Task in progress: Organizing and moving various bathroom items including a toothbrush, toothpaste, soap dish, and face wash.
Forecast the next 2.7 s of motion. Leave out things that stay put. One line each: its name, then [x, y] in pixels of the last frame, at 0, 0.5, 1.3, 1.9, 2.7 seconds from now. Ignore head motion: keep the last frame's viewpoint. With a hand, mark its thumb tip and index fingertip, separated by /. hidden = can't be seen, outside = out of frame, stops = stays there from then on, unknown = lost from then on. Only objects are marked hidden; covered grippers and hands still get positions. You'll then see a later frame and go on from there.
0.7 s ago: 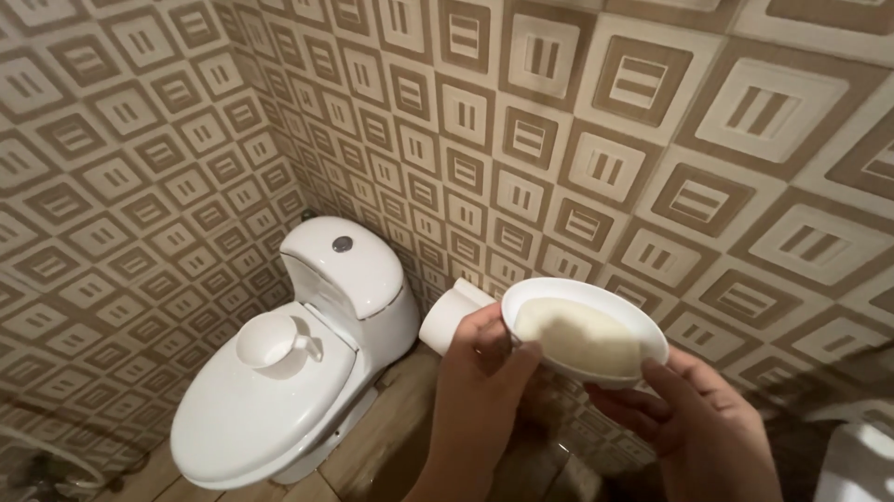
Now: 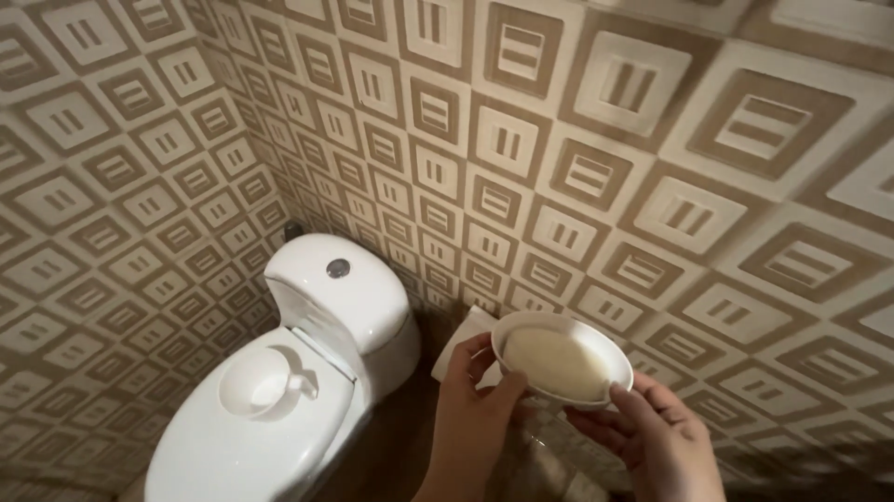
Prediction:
white oval soap dish with soap: [560, 360] [506, 346] [498, 359] [506, 342] [503, 332]
left hand: [519, 370]/[501, 337] [467, 347]/[460, 324] [475, 358]/[465, 339] [485, 348]/[478, 327] [477, 344]/[471, 311]
right hand: [622, 385]/[605, 373] [547, 378]/[543, 367] [525, 381]/[520, 379] [525, 358]/[524, 355] [518, 351]/[525, 350]

